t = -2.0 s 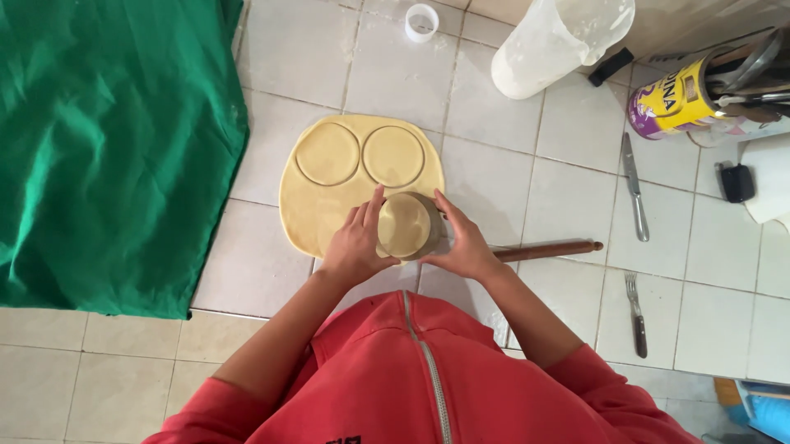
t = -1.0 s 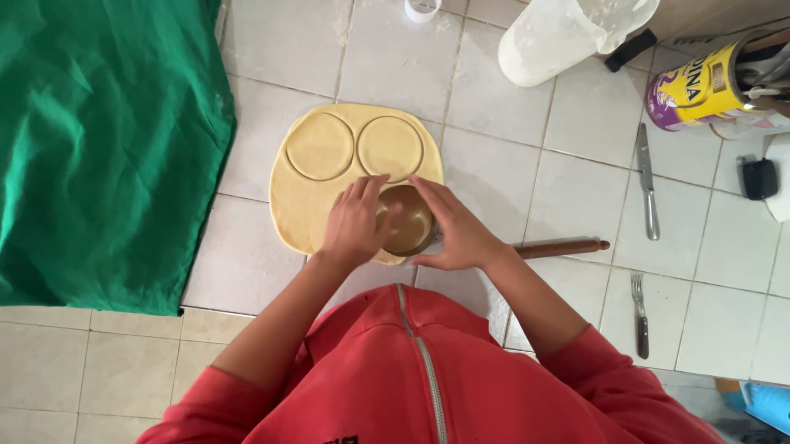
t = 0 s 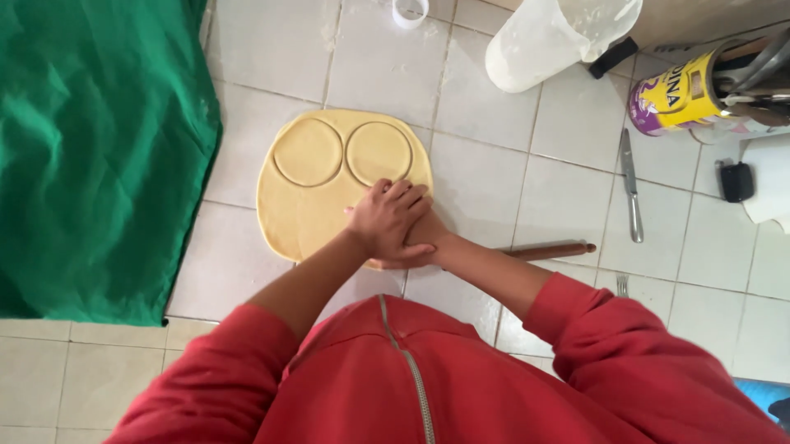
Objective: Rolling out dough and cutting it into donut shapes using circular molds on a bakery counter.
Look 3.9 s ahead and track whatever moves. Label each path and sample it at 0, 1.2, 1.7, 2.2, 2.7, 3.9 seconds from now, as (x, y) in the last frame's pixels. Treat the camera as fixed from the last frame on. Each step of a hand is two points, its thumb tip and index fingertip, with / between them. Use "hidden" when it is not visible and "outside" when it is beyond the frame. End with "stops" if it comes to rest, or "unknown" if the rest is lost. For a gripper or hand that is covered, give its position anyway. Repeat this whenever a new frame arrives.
left hand: (432, 251)/(426, 201) (246, 323)/(228, 306) (280, 286)/(265, 266) (285, 275)/(270, 255) (282, 282)/(267, 263) (283, 289)/(268, 270)
right hand: (370, 255)/(349, 209) (361, 268)/(328, 229) (362, 270)/(328, 231) (365, 272)/(329, 234) (369, 272)/(332, 235) (359, 269)/(328, 229)

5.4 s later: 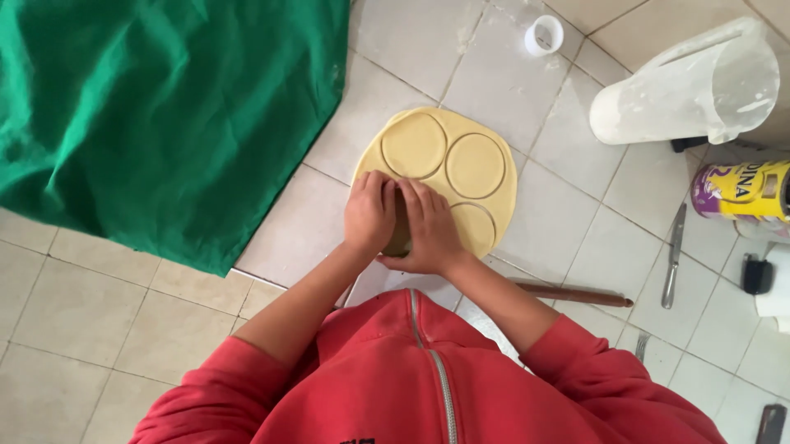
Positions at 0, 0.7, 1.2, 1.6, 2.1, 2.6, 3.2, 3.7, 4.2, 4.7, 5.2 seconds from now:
large metal ring cutter: (397, 223) (400, 219) (390, 218) (395, 221) (522, 195) (577, 206) stops
small white plastic ring cutter: (544, 36) (544, 36) (544, 36) (544, 36) (544, 36) (544, 36) (535, 29) (421, 133) (413, 136) stops
left hand: (390, 187)/(388, 186) (395, 183)/(391, 186) (378, 179)/(373, 182) (377, 185)/(374, 190) (343, 182)/(331, 170) (359, 177)/(339, 171) (367, 142)/(357, 143) (367, 136)/(358, 139) (368, 139)/(360, 140) (382, 135)/(380, 121) (369, 143)/(365, 129)
right hand: (377, 255)/(400, 183) (383, 246)/(410, 183) (375, 249)/(394, 183) (388, 250)/(392, 183) (493, 214)/(554, 169) (546, 187)/(588, 170) (516, 33)/(560, 3) (413, 161)/(413, 114) (403, 163)/(403, 115) (398, 163)/(409, 120) (387, 146)/(424, 130)

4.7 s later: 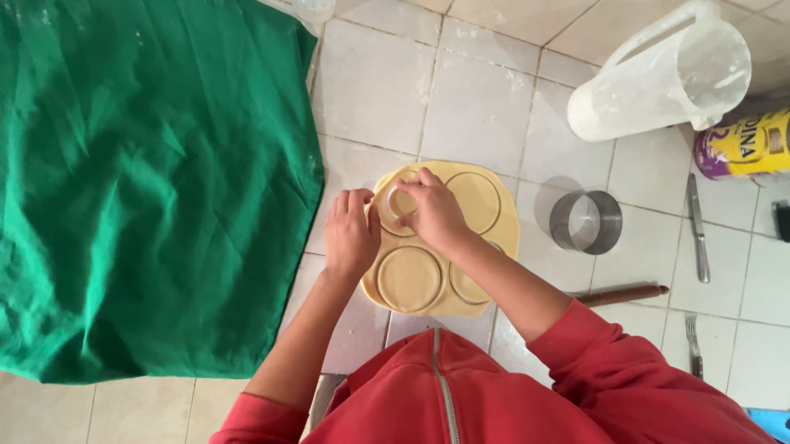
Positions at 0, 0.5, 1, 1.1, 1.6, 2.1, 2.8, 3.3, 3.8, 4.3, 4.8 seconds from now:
small white plastic ring cutter: (404, 201) (399, 200) (401, 200) (400, 203) (398, 199) (398, 202) (433, 187) (479, 209) (479, 205) (470, 206) (465, 204)
left hand: (374, 208)/(369, 197) (363, 220)/(356, 209) (363, 226)/(354, 214) (364, 225)/(356, 214) (368, 227)/(362, 215) (369, 228)/(362, 217) (370, 231)/(363, 219) (378, 232)/(373, 221) (382, 236)/(376, 223) stops
right hand: (396, 225)/(397, 183) (383, 211)/(414, 186) (400, 219)/(397, 182) (407, 221)/(391, 185) (391, 218)/(401, 179) (402, 220)/(392, 184) (426, 204)/(436, 165) (478, 227)/(463, 191) (480, 219)/(456, 190) (471, 218)/(457, 185) (459, 221)/(457, 183)

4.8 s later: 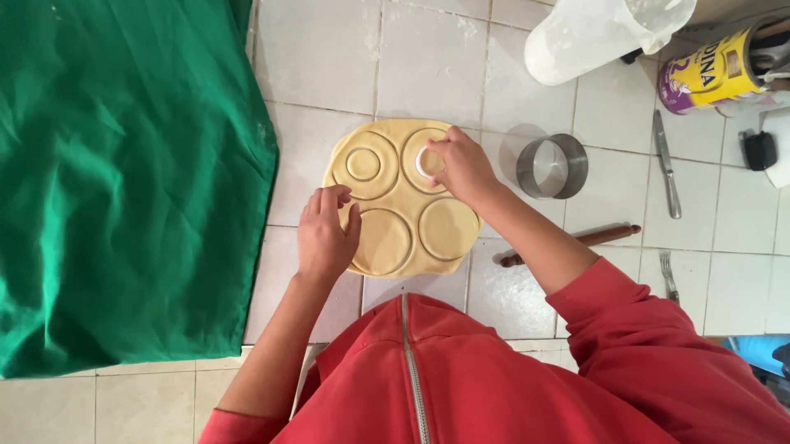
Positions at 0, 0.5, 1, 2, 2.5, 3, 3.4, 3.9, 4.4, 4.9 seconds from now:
small white plastic ring cutter: (431, 162) (431, 155) (435, 160) (432, 161) (452, 154) (451, 232) (450, 230) (451, 230) (443, 228) (442, 232)
left hand: (355, 206)/(346, 193) (353, 207)/(344, 194) (348, 209)/(339, 197) (351, 210)/(342, 198) (353, 212)/(344, 200) (360, 215)/(352, 201) (361, 216)/(354, 203) (363, 218)/(356, 204) (367, 219)/(361, 205) (373, 223)/(368, 209)
right hand: (434, 184)/(427, 144) (414, 176)/(449, 166) (437, 169)/(419, 156) (438, 178)/(427, 146) (448, 180)/(450, 140) (459, 252)/(444, 215) (457, 251)/(446, 213) (459, 250)/(441, 216) (448, 246)/(443, 208) (444, 244)/(425, 228)

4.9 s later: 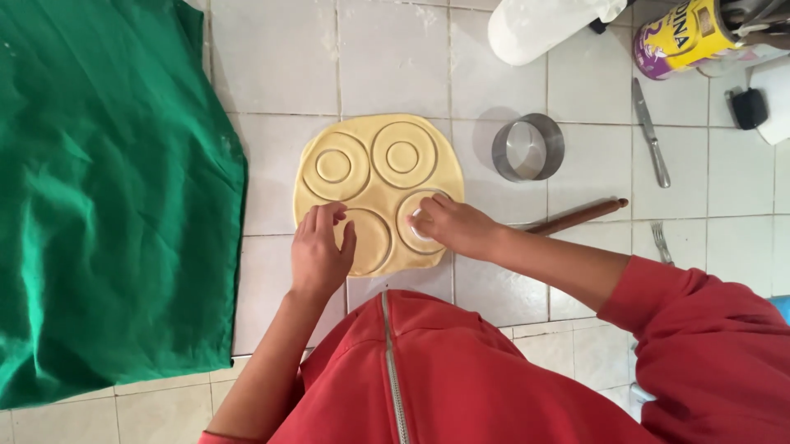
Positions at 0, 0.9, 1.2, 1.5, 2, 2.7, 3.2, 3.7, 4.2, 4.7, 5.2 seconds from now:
small white plastic ring cutter: (425, 223) (430, 222) (429, 220) (431, 220) hidden hidden (432, 211) (360, 237) (344, 244) hidden hidden
left hand: (349, 225)/(342, 211) (345, 229)/(337, 216) (341, 228)/(336, 219) (339, 231)/(335, 222) (337, 241)/(331, 233) (333, 241)/(326, 233) (326, 240)/(319, 236) (313, 243)/(305, 238) (301, 247)/(292, 240) (296, 249)/(286, 243) (294, 246)/(285, 240)
right hand: (429, 235)/(408, 221) (438, 241)/(413, 210) (438, 233)/(416, 209) (427, 241)/(417, 192) (409, 217)/(397, 178) (407, 209)/(402, 167) (429, 227)/(435, 192) (371, 251)/(357, 213) (347, 267)/(330, 204) (341, 220)/(338, 177) (342, 232)/(320, 200)

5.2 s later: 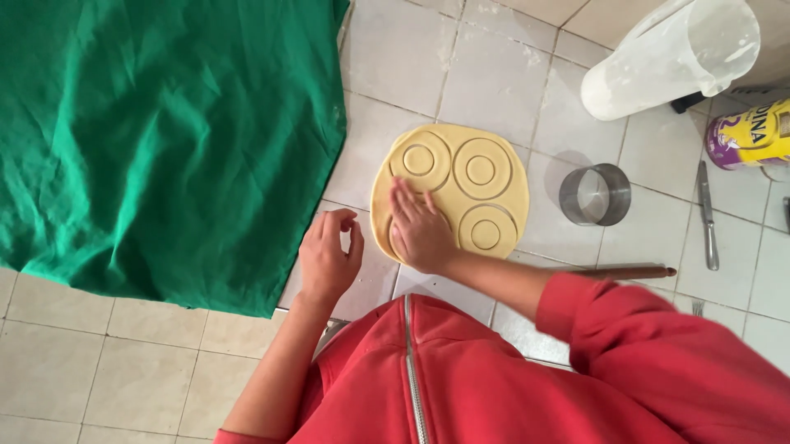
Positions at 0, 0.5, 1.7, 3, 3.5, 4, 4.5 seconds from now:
rolled yellow dough sheet: (449, 197) (449, 197) (448, 210) (480, 240) (456, 237) (381, 219) (402, 224)
left hand: (356, 225)/(352, 217) (366, 224)/(362, 216) (425, 150)/(431, 136) (437, 220)/(440, 213) (463, 261)/(466, 222) (329, 189)/(331, 177) (382, 208)/(363, 194)
right hand: (391, 229)/(383, 193) (389, 246)/(364, 213) (518, 171)/(534, 152) (547, 251)/(540, 245) (470, 240)/(465, 222) (479, 293)/(485, 280) (425, 251)/(441, 228)

